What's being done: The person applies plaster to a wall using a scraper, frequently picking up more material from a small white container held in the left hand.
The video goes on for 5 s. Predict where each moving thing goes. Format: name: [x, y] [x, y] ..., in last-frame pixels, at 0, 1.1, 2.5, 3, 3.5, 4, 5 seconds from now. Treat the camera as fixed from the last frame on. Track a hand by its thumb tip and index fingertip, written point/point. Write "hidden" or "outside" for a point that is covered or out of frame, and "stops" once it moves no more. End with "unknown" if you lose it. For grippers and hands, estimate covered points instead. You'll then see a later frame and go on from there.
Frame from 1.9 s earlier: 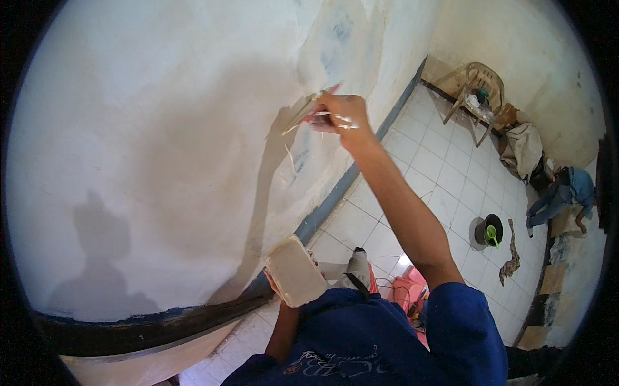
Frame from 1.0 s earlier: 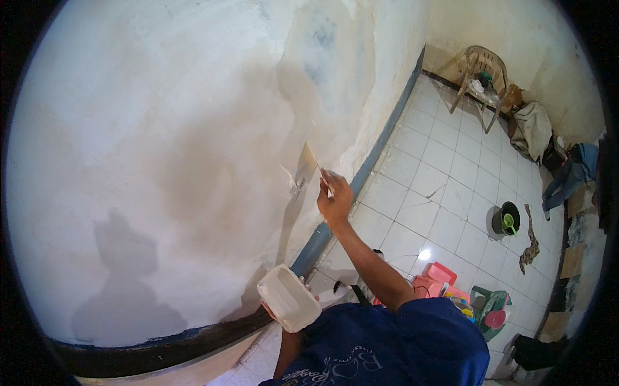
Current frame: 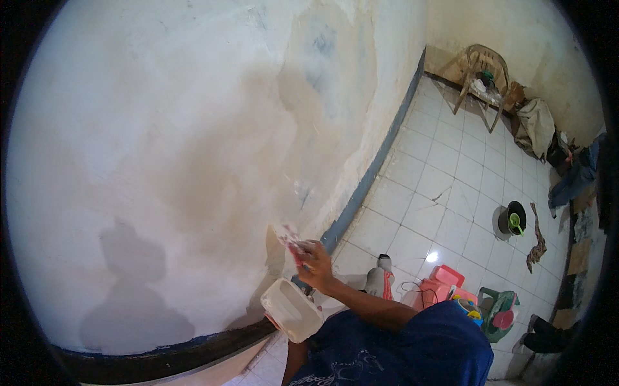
red plaster scraper: [289, 239] [314, 143] [316, 172] [286, 221] [329, 194] [293, 252] [293, 193]
right hand: [302, 254]/[298, 244] [312, 165]/[311, 147] [316, 188]/[314, 173] [283, 244]/[284, 229] [328, 209]/[329, 200] [302, 261]/[300, 254] [287, 211]/[290, 194]

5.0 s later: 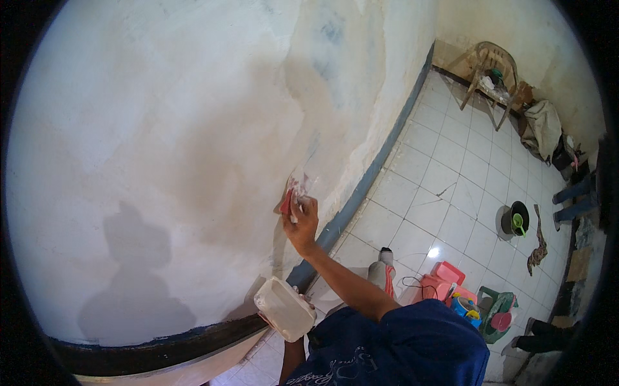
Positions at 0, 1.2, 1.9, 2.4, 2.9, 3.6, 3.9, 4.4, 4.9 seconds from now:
red plaster scraper: [294, 192] [305, 171] [315, 153] [346, 155] [303, 220] [300, 221] [315, 152] [316, 203] [295, 217]
right hand: [288, 210]/[291, 193] [300, 197]/[299, 183] [314, 173]/[317, 167] [340, 170]/[343, 166] [306, 229]/[308, 229] [301, 229]/[302, 223] [309, 176]/[312, 158] [311, 220]/[314, 206] [292, 233]/[296, 220]

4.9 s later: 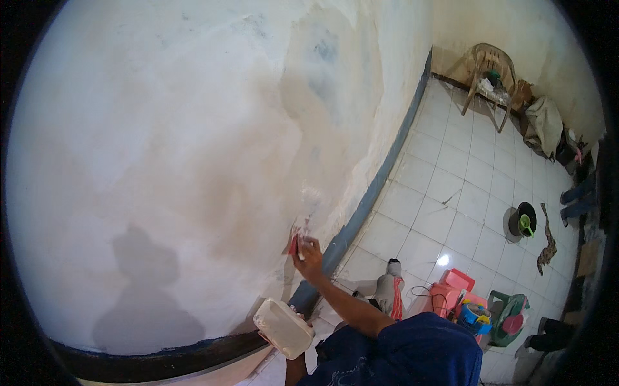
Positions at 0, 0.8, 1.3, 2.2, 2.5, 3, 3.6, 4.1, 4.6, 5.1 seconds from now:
red plaster scraper: [298, 234] [295, 270] [308, 225] [293, 237] [309, 244] [305, 259] [304, 267] [321, 248] [325, 229] [285, 256]
small white plaster container: [283, 327] [283, 333] [286, 330] [288, 342] [287, 346] [287, 348] [288, 345] [283, 346] stops
left hand: [262, 334]/[281, 311] [258, 338]/[280, 313] [258, 336]/[281, 311] [265, 349]/[286, 327] [264, 351]/[285, 330] [264, 353]/[283, 331] [263, 349]/[285, 327] [262, 348]/[281, 326] [251, 346]/[275, 322] [251, 348]/[276, 323]
right hand: [295, 251]/[298, 238] [301, 283]/[299, 271] [303, 242]/[306, 231] [290, 254]/[291, 239] [304, 255]/[305, 243] [305, 269]/[303, 257] [305, 275]/[306, 266] [323, 242]/[320, 247] [328, 227]/[323, 239] [290, 257]/[293, 254]

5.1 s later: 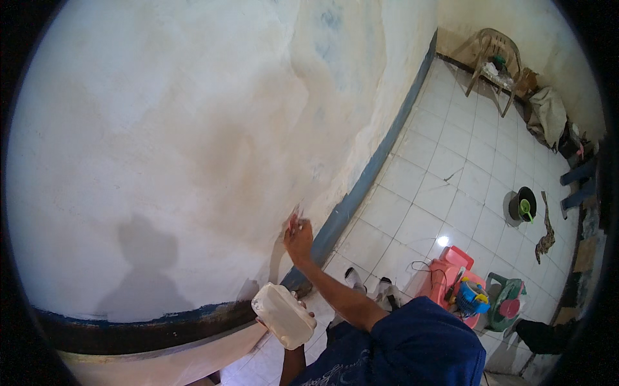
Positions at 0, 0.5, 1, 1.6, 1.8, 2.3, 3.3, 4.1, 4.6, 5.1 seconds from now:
red plaster scraper: [293, 220] [330, 188] [327, 204] [326, 231] [337, 187] [332, 193] [308, 210] [331, 179] [330, 196] [322, 226]
right hand: [298, 222]/[301, 218] [328, 197]/[331, 199] [322, 208]/[327, 205] [323, 231]/[326, 234] [330, 197]/[333, 196] [323, 205]/[326, 200] [308, 225]/[311, 208] [327, 195]/[331, 183] [324, 211]/[328, 197] [320, 230]/[321, 221]

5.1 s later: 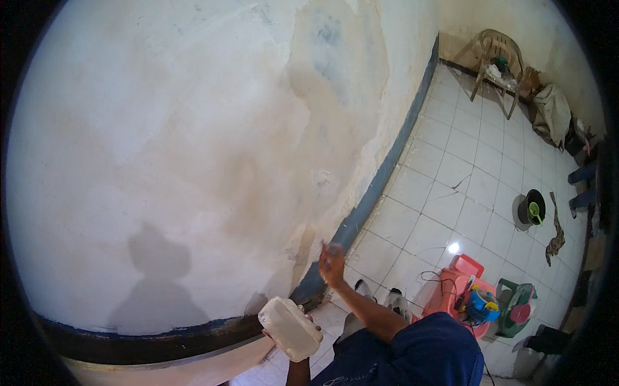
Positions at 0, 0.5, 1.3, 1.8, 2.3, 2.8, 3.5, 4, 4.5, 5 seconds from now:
red plaster scraper: [322, 243] [320, 197] [334, 197] [323, 192] [305, 244] [322, 196] [316, 205] [338, 219] [349, 197] [346, 200]
left hand: [260, 333]/[283, 308] [263, 332]/[287, 308] [263, 331]/[289, 307] [264, 334]/[288, 310] [266, 331]/[291, 307] [266, 332]/[292, 309] [265, 331]/[294, 307] [264, 332]/[293, 307] [265, 326]/[293, 302] [263, 323]/[292, 298]
right hand: [320, 248]/[321, 239] [312, 211]/[316, 200] [332, 214]/[332, 201] [318, 215]/[319, 201] [311, 256]/[308, 249] [318, 217]/[319, 202] [311, 225]/[312, 213] [339, 225]/[337, 222] [353, 194]/[350, 205] [349, 191]/[344, 206]

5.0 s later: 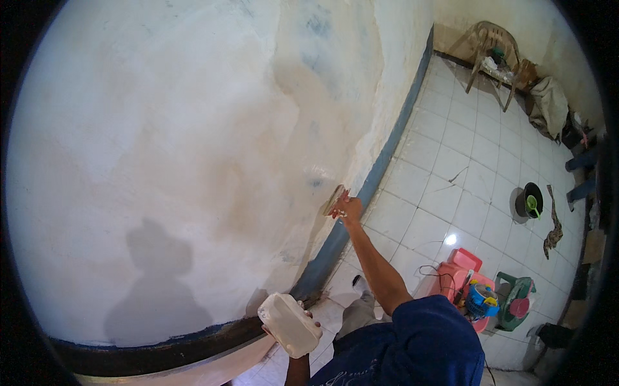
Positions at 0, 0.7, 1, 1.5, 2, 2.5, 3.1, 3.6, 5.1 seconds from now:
red plaster scraper: [338, 201] [331, 203] [325, 198] [339, 210] [298, 218] [320, 189] [319, 184] [328, 218] [306, 217]
small white plaster container: [289, 325] [287, 324] [287, 324] [287, 325] [286, 329] [287, 332] [286, 338] [292, 333] [292, 333]
left hand: [260, 328]/[288, 303] [257, 329]/[284, 302] [258, 329]/[282, 303] [258, 329]/[283, 304] [257, 334]/[281, 308] [258, 337]/[282, 311] [261, 342]/[282, 317] [264, 339]/[292, 312] [271, 339]/[290, 316]
right hand: [341, 192]/[336, 207] [331, 197]/[329, 209] [323, 204]/[327, 207] [333, 218]/[334, 226] [297, 233]/[302, 226] [311, 206]/[316, 204] [319, 202]/[322, 190] [328, 228]/[328, 222] [305, 229]/[308, 226]

